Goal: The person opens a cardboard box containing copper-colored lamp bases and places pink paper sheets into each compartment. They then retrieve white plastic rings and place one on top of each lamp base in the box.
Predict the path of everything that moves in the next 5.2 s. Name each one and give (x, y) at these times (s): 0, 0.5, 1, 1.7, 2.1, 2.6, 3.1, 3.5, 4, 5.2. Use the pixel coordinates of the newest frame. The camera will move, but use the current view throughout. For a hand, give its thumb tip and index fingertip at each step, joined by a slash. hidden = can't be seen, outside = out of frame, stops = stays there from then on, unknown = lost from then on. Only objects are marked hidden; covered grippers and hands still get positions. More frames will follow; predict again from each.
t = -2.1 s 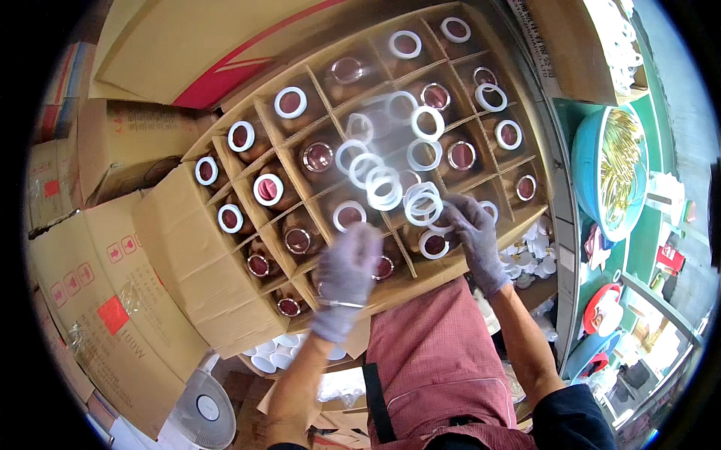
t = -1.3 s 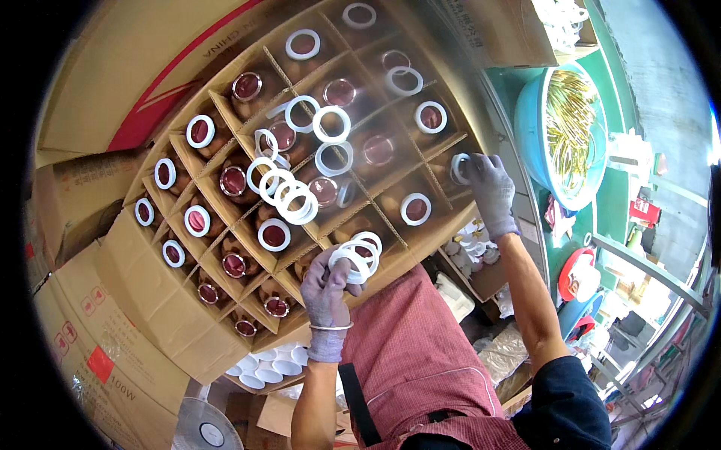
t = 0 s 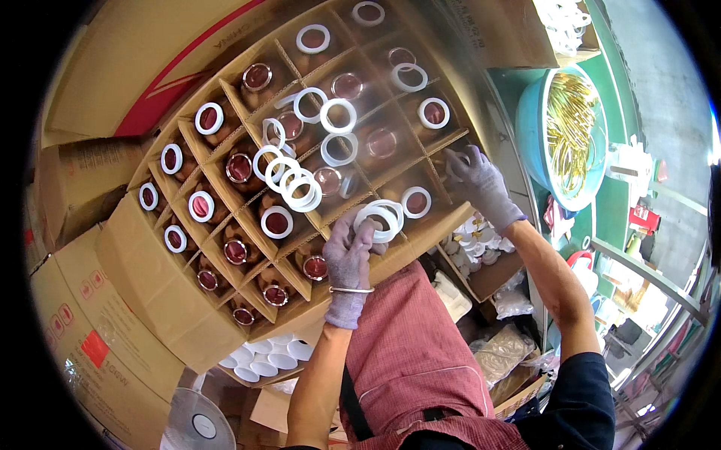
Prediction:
white plastic ring: (383, 217) (398, 205) (405, 204) (389, 143) (393, 143) (390, 143) (380, 145) stops
white plastic ring: (375, 224) (390, 212) (383, 225) (302, 267) (243, 246) (243, 251) (237, 252) stops
white plastic ring: (302, 192) (302, 192) (302, 192) (302, 192) (302, 192) (302, 192) (302, 192) (301, 191) (197, 271) (208, 278)
white plastic ring: hidden hidden hidden hidden hidden hidden hidden hidden (304, 195) (269, 293)
white plastic ring: hidden hidden hidden hidden hidden hidden hidden hidden (311, 190) (276, 289)
left hand: (365, 221)/(366, 211) (380, 210)/(380, 200) (375, 216)/(373, 201) (289, 275)/(291, 256) (236, 245)/(233, 241) (243, 256)/(225, 241) (233, 254)/(220, 245) (295, 202)/(301, 179) (193, 276)/(192, 270) (272, 288)/(267, 279)
right hand: (455, 179)/(448, 156) (454, 167)/(450, 153) (419, 198)/(410, 192) (407, 162)/(387, 147) (411, 155)/(390, 135) (405, 155)/(381, 138) (391, 159)/(370, 138) (341, 209)/(333, 183) (323, 187)/(325, 179) (284, 288)/(285, 284)

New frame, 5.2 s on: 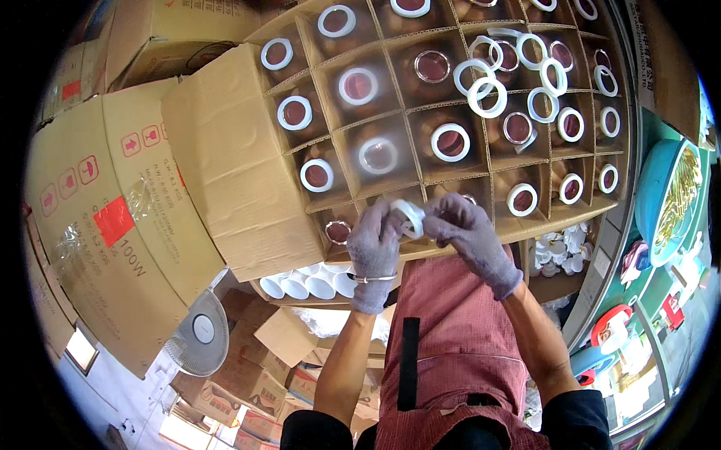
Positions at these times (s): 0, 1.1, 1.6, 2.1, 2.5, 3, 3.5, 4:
white plastic ring: (412, 217) (459, 208) (459, 211) (456, 209) (461, 212) stops
white plastic ring: (526, 142) (526, 142) (526, 142) (526, 142) (519, 136) (510, 128) (514, 133) (515, 133)
white plastic ring: (487, 97) (487, 97) (487, 97) (487, 97) (487, 97) (452, 122) (445, 195) (384, 249)
white plastic ring: hidden hidden hidden hidden hidden (454, 126) (449, 192) (443, 251)
white plastic ring: (543, 105) (543, 105) (543, 105) (543, 105) (543, 105) (548, 96) (558, 87) (558, 87)
left hand: (393, 213)/(389, 201) (406, 236)/(384, 198) (404, 233)/(396, 197) (415, 223)/(404, 192) (492, 113)/(483, 91) (444, 113)/(428, 99) (433, 199)/(422, 178) (369, 253)/(364, 241)
right hand: (428, 219)/(425, 215) (472, 207)/(473, 194) (470, 229)/(473, 196) (452, 221)/(453, 199) (533, 148)/(531, 138) (521, 124)/(517, 105) (530, 146)/(528, 113) (453, 248)/(447, 252)

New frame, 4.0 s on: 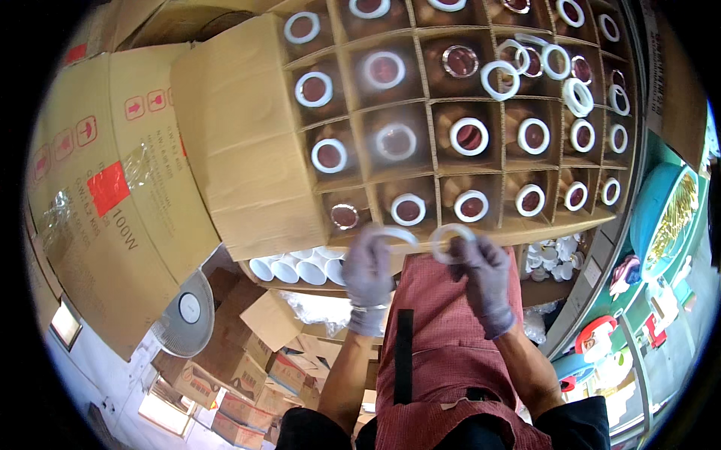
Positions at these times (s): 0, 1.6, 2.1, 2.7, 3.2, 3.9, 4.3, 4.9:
white plastic ring: (393, 236) hidden hidden (352, 214) stops
white plastic ring: (453, 243) (573, 151) (589, 108) (537, 75) (601, 155) (606, 131) (613, 107) (609, 119)
white plastic ring: (500, 80) (446, 60) (455, 64) (462, 62) (469, 60) stops
white plastic ring: (577, 99) (577, 99) (593, 89) (539, 72) (613, 171) (611, 129) (617, 105) (612, 117)
white plastic ring: (578, 94) (578, 94) (590, 86) (537, 70) (609, 173) (605, 126) (613, 101) (608, 113)
white plastic ring: (555, 62) (555, 62) (555, 62) (572, 69) (584, 74) (562, 70) (565, 72) (569, 73)
white plastic ring: (618, 100) (618, 100) (618, 100) (618, 100) (618, 100) (620, 97) (617, 79) (613, 84)
left hand: (377, 240)/(372, 227) (431, 79)/(433, 66) (446, 82)/(444, 56) (492, 75)/(487, 47) (585, 70)/(578, 64) (566, 75)/(551, 58) (564, 81)/(555, 53) (566, 86)/(568, 61)
right hand: (463, 241)/(456, 245) (577, 142)/(580, 129) (590, 110)/(598, 82) (544, 65)/(537, 49) (604, 164)/(607, 138) (611, 124)/(614, 104) (623, 102)/(615, 82) (614, 113)/(610, 92)

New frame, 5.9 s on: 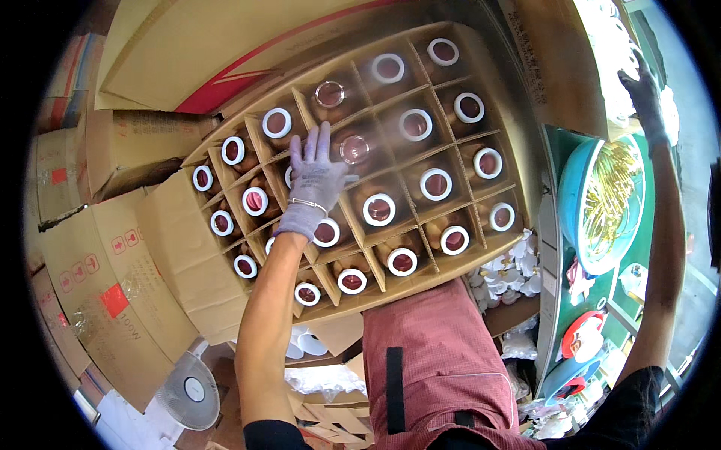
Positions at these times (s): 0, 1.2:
left hand: (346, 178)/(345, 168) (367, 162)/(366, 130)
right hand: (623, 70)/(633, 50) (609, 86)/(610, 75)

